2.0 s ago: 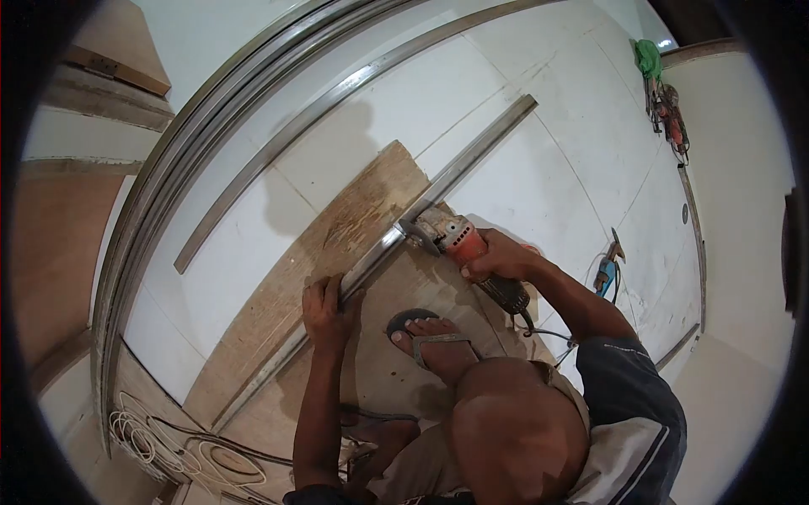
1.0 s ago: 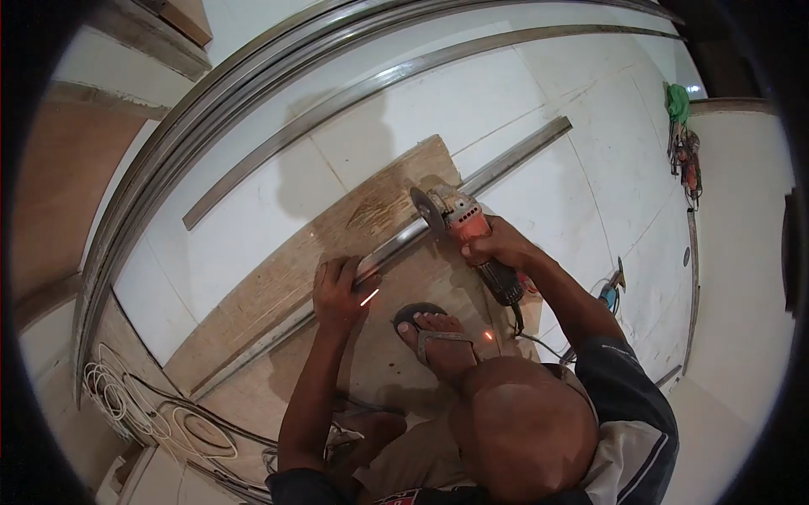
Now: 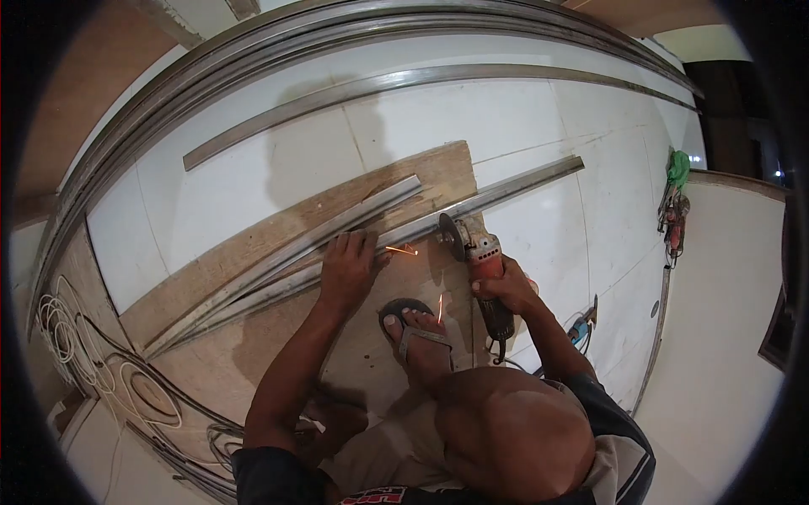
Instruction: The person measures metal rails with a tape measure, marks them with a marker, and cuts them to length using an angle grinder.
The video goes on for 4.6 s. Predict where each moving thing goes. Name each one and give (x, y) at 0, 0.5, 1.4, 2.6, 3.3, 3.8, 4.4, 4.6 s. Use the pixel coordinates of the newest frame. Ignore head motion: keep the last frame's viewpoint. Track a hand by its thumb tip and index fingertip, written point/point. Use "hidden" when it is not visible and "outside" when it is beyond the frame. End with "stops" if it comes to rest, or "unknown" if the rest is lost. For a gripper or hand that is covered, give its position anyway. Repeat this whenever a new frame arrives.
long metal rail: (377, 244) (374, 245) (351, 252) (345, 255) (344, 257) (344, 260) (357, 269) (354, 271)
left hand: (387, 259)/(374, 237) (388, 259)/(374, 235) (386, 260)/(374, 234) (386, 260)/(372, 236) (386, 260)/(372, 236) (387, 259)/(373, 237) (384, 268)/(383, 254) (387, 267)/(382, 255)
right hand: (475, 287)/(476, 264) (473, 282)/(474, 261) (471, 277)/(471, 259) (470, 273)/(471, 252) (469, 268)/(470, 250) (487, 294)/(485, 277) (482, 294)/(484, 272) (481, 295)/(482, 273)

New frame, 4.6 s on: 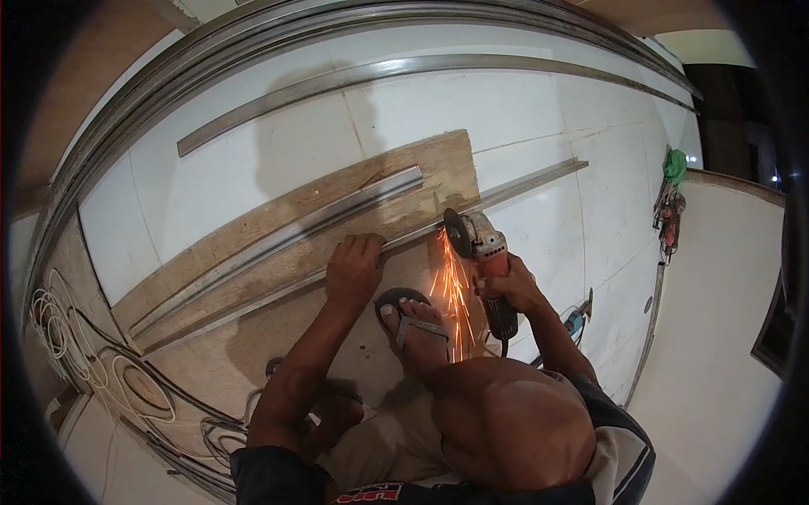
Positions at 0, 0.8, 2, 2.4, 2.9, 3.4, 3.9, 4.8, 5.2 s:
long metal rail: (351, 259) (339, 270) (334, 281) (331, 282) (326, 285) (321, 289) (320, 291) (292, 288) (292, 288)
right hand: (480, 285)/(481, 263) (475, 275)/(477, 255) (478, 291)/(479, 266) (477, 286)/(479, 264) (475, 282)/(474, 265) (476, 284)/(476, 264) (474, 280)/(474, 259) (525, 256)/(498, 245) (504, 271)/(489, 255)

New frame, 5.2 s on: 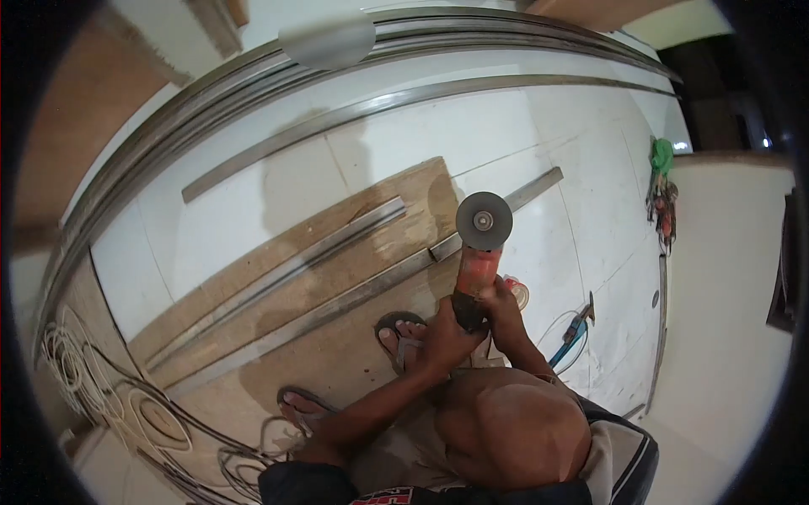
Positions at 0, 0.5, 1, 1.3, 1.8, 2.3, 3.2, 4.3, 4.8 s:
red angle grinder: (478, 265) (564, 262) (562, 256) (561, 256) (562, 252) hidden hidden hidden hidden
short metal rail piece: (516, 202) (512, 206) (494, 201) (364, 195) (240, 281) (157, 404) (220, 412) (245, 394) (256, 391)
left hand: (490, 325)/(461, 303) (497, 256)/(493, 228) (504, 212)/(502, 191) (340, 227)/(338, 193) (235, 305)/(224, 279) (178, 430)/(162, 424) (206, 416)/(214, 422) (220, 394)/(236, 397) (231, 390)/(247, 405)
right hand: (487, 284)/(474, 271) (548, 278)/(554, 271) (551, 271)/(557, 264) (547, 267)/(559, 262) (546, 262)/(553, 254) unknown

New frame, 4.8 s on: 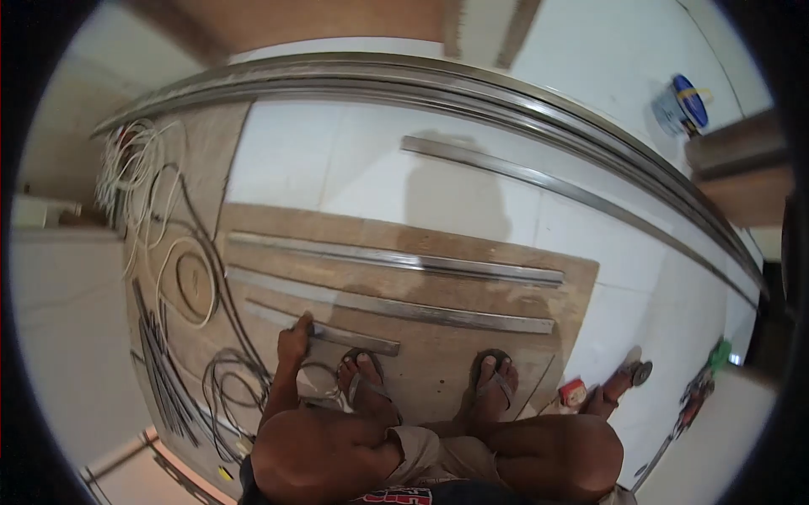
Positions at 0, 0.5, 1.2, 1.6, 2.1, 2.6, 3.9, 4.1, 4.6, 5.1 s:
long metal rail: (379, 306) (407, 310) (413, 286) (411, 284) (411, 282) (412, 280) (402, 277) (401, 275) (412, 273) (413, 273)
shiny metal rail: (394, 259) (394, 259) (394, 259) (394, 259) (394, 259) (394, 259) (406, 259) (405, 259) (417, 258) (417, 258)
left hand: (308, 317)/(305, 337) (343, 312)/(337, 289) (353, 291)/(358, 268) (353, 287)/(353, 266) (352, 284)/(350, 265) (353, 282)/(339, 259) (379, 286)/(375, 245) stops

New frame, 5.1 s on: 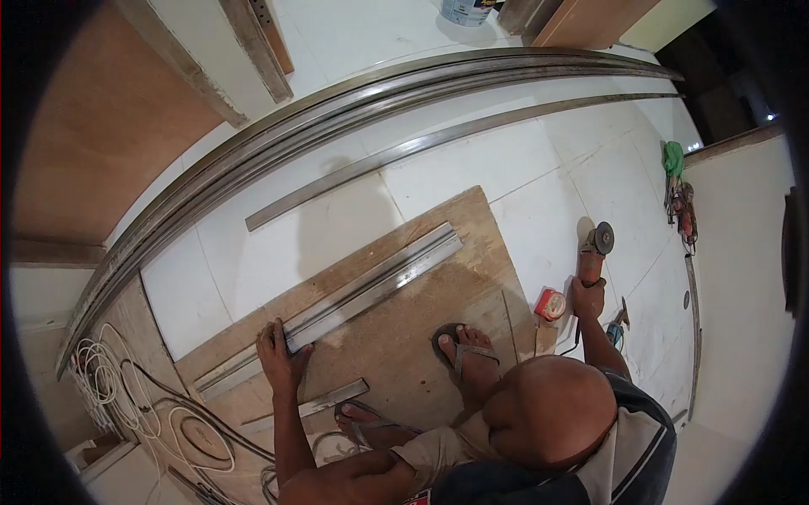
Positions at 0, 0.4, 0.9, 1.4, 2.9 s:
red angle grinder: (590, 265) (593, 265) (590, 264) (590, 264) (543, 310)
long metal rail: (341, 312) (343, 313) (342, 312) (342, 312) (283, 353)
shiny metal rail: (334, 299) (335, 298) (334, 299) (335, 298) (283, 331)
left hand: (310, 351)/(278, 320) (309, 351)/(278, 321) (308, 350)/(278, 321) (306, 349)/(279, 322) (202, 387)/(198, 393)
right hand: (577, 280)/(596, 283) (577, 281)/(596, 283) (576, 279)/(595, 283) (577, 277)/(597, 280) (380, 315)/(356, 279)

